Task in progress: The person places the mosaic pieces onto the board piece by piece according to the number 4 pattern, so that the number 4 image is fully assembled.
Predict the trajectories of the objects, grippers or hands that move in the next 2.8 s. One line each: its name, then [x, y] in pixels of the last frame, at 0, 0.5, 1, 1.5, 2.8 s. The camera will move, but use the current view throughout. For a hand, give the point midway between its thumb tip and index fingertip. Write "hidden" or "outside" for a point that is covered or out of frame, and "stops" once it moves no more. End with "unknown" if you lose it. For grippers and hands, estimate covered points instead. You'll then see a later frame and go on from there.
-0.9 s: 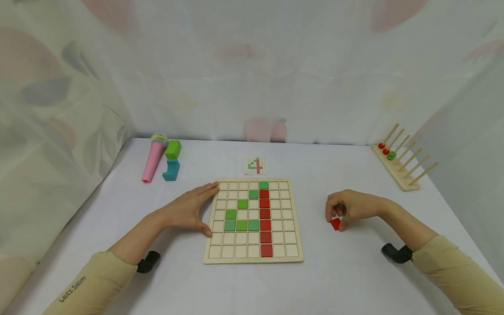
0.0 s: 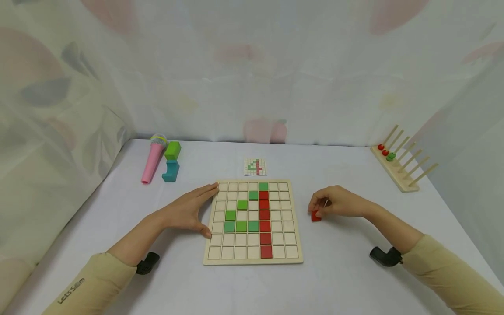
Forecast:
red square mosaic tile: [316, 216] [297, 213] [281, 217] [276, 223] [277, 227]
right hand: [309, 216] [290, 211] [274, 216] [269, 220] [270, 225]

